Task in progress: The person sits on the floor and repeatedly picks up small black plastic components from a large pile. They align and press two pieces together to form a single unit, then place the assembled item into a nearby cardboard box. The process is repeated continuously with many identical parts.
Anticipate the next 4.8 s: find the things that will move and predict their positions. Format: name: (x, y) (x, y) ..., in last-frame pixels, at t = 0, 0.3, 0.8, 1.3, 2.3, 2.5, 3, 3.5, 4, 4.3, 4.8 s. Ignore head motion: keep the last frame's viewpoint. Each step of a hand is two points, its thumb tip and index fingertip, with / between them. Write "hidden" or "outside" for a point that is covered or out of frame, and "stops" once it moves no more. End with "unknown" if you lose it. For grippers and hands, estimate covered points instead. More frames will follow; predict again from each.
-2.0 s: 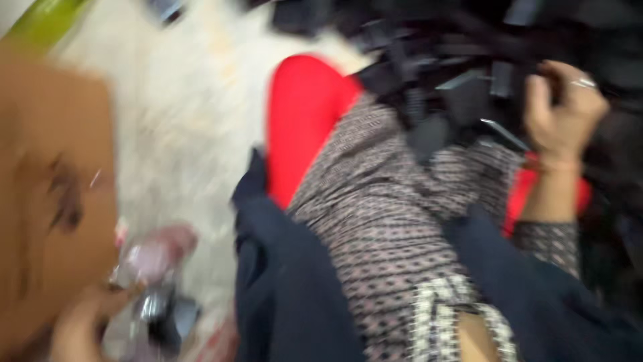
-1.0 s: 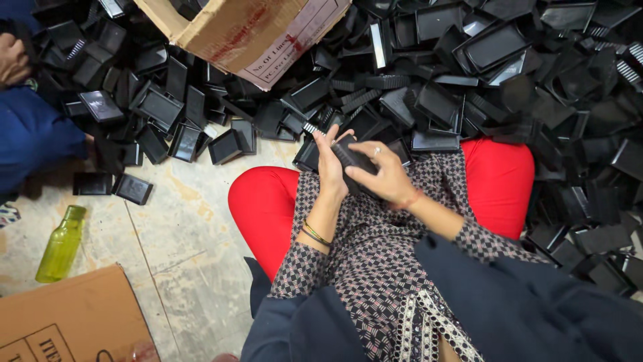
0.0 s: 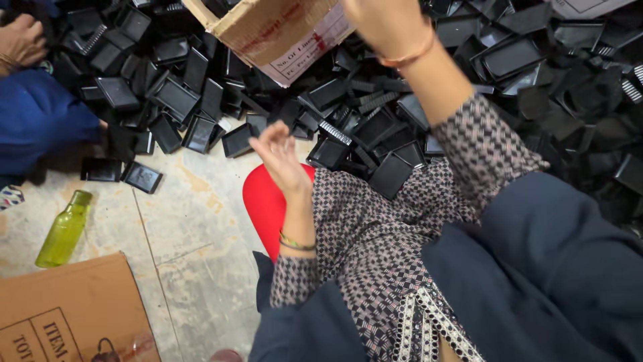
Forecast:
black plastic case half: hidden hidden (329, 152) (370, 200) (361, 171) (362, 170) (357, 170) hidden hidden hidden hidden
black plastic case half: (390, 175) (390, 175) (384, 180) (372, 175) (368, 163) (366, 161) (360, 162) hidden hidden hidden hidden
black plastic case half: hidden hidden hidden hidden hidden hidden hidden hidden (367, 154) (366, 168) (363, 181)
left hand: (252, 144)/(274, 127) (289, 162)/(303, 157) (335, 140)/(319, 120) (360, 160)/(359, 156) (322, 150)/(349, 129) (358, 149)/(347, 130) (348, 155)/(342, 141) (294, 144)/(297, 137) (353, 157)/(350, 150) (363, 157)/(336, 142) (362, 149)/(361, 144)
right hand: (352, 21)/(359, 29) (373, 120)/(372, 118) (379, 174)/(375, 158) (385, 173)/(387, 165) (368, 193)/(377, 164) (370, 193)/(375, 162) (377, 180)/(373, 152) outside (362, 158)/(373, 152) (360, 161)/(366, 159) (423, 136)/(428, 126)

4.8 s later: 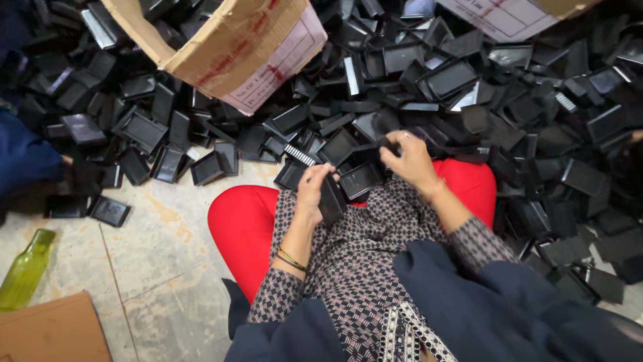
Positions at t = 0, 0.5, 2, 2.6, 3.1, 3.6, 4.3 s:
black plastic case half: (389, 147) (343, 174) hidden hidden hidden hidden hidden
black plastic case half: hidden hidden hidden (322, 190) (327, 201) (349, 202) (344, 193)
black plastic case half: hidden hidden hidden hidden (387, 131) (366, 187) (352, 187)
left hand: (326, 167)/(325, 163) (305, 163)/(321, 154) (246, 178)/(247, 164) (319, 175)/(304, 163) (325, 170)/(326, 165) (343, 164)/(344, 170) (315, 166)/(338, 156)
right hand: (382, 151)/(386, 141) (341, 189)/(347, 159) unknown

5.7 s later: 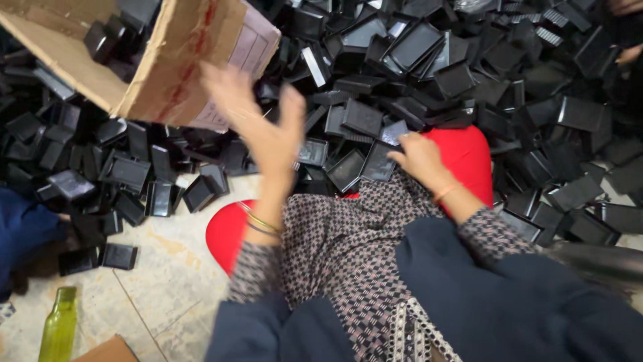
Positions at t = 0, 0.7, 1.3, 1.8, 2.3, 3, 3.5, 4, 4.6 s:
black plastic case half: (380, 162) (335, 188) (347, 176) (338, 170) (337, 170) (342, 163) (339, 168) (309, 135) hidden
black plastic case half: hidden hidden (347, 139) (344, 157) (342, 162) (342, 156) (340, 159) (310, 128) hidden
left hand: (288, 105)/(220, 89) (333, 169)/(327, 160) (342, 147)/(346, 147) (287, 139)/(319, 122) (331, 150)/(317, 130) (335, 150)/(325, 130) (322, 154)/(322, 154) (293, 137)/(275, 138) (317, 126)/(304, 112)
right hand: (391, 150)/(398, 141) (425, 87)/(443, 62) (361, 169)/(369, 142) (356, 184)/(354, 155) (351, 190)/(349, 159) (359, 167)/(353, 146) (351, 179)/(345, 164) (340, 168)/(334, 148) (404, 78)/(405, 62)

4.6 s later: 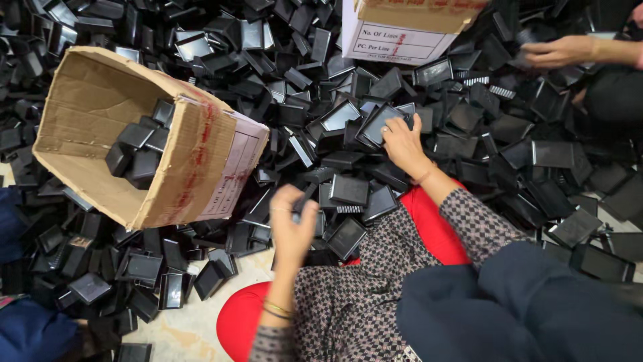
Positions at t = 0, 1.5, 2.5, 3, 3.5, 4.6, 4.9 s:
black plastic case half: (303, 199) (339, 258) (296, 228) (118, 163) hidden hidden hidden
black plastic case half: (382, 126) (337, 224) (301, 221) (119, 156) hidden hidden hidden
black plastic case half: hidden (379, 133) (379, 133) (375, 131) (368, 160) (331, 232) (345, 232)
black plastic case half: hidden hidden hidden hidden hidden (354, 133) (355, 199)
left hand: (311, 203)/(296, 193) (325, 223)/(332, 215) (301, 225)/(272, 228) (288, 189)/(275, 185) (344, 199)/(321, 185) (307, 201)/(310, 208) (330, 188)/(341, 186)
right hand: (384, 143)/(382, 130) (346, 247)/(342, 209) (350, 243)/(347, 220) (365, 145)/(379, 113) (383, 156)/(390, 163) (358, 149)/(355, 118) (351, 191)/(352, 168)

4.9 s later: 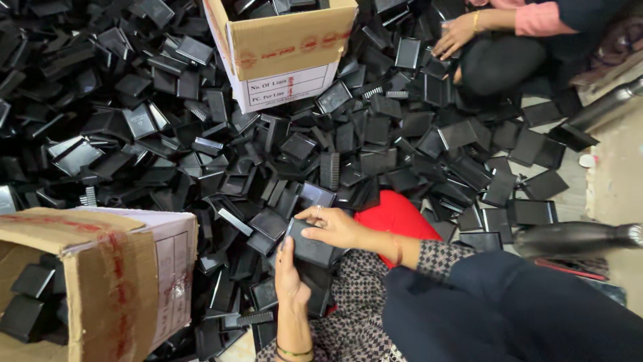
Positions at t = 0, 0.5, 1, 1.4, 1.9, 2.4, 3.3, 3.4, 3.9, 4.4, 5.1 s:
black plastic case half: (313, 284) (291, 267) (289, 276) outside hidden hidden hidden hidden hidden hidden hidden
black plastic case half: (311, 242) (293, 256) (288, 266) outside hidden hidden hidden hidden hidden hidden hidden
black plastic case half: hidden hidden hidden (332, 164) (275, 235) (268, 301) (284, 270) (284, 270) (277, 277) hidden hidden
black plastic case half: hidden hidden hidden hidden hidden (295, 225) (287, 260) (288, 260) (279, 269) hidden hidden
left hand: (283, 241)/(293, 234) (246, 257)/(267, 232) (267, 257)/(265, 264) (42, 288)/outside (285, 229)/(264, 219) (246, 289)/(241, 281) (237, 263)/(258, 238) (248, 260)/(258, 238) (274, 263)/(248, 243) unknown
right hand: (304, 239)/(296, 215) (304, 280)/(290, 243) (308, 276)/(309, 263) (327, 178)/(333, 164) (303, 246)/(295, 230) (300, 236)/(301, 226) (301, 287)/(283, 255) (301, 288)/(284, 255) (295, 269)/(284, 256) (317, 210)/(316, 195) (319, 228)/(313, 209)

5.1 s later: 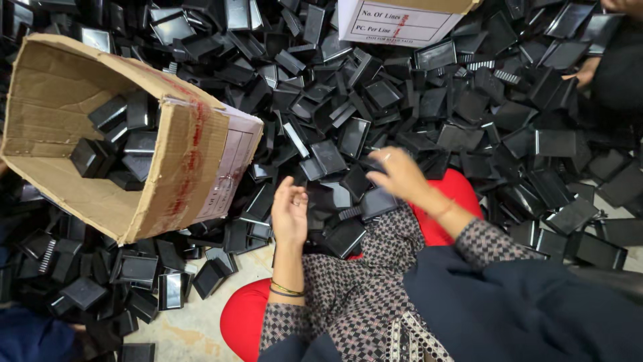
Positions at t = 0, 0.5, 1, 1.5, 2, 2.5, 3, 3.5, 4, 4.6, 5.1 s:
black plastic case half: hidden hidden hidden (340, 233) (329, 217) (332, 217) (328, 217) (335, 261) (74, 157) stops
black plastic case half: hidden hidden hidden (336, 211) (349, 212) (340, 211) (334, 212) (337, 254) (72, 152) stops
black plastic case half: hidden hidden hidden hidden hidden hidden hidden hidden (337, 188) (291, 233) (329, 225)
black plastic case half: hidden hidden hidden hidden hidden hidden hidden hidden hidden (388, 163) (328, 212)
left hand: (287, 188)/(288, 178) (307, 188)/(300, 181) (311, 199)/(310, 193) (312, 209)/(308, 183) (291, 199)/(305, 181) (281, 199)/(305, 178) (320, 201)/(304, 177) (323, 240)/(319, 232) (247, 185)/(185, 178) (243, 220)/(277, 198) (282, 196)/(308, 182)
right hand: (368, 182)/(369, 161) (395, 185)/(391, 158) (405, 171)/(400, 159) (347, 198)/(341, 191) (341, 236)/(337, 196) (337, 237)/(334, 197) (333, 230)/(329, 196) (350, 251)/(342, 235) (334, 203)/(335, 196) (388, 176)/(392, 156) (329, 233)/(322, 203)

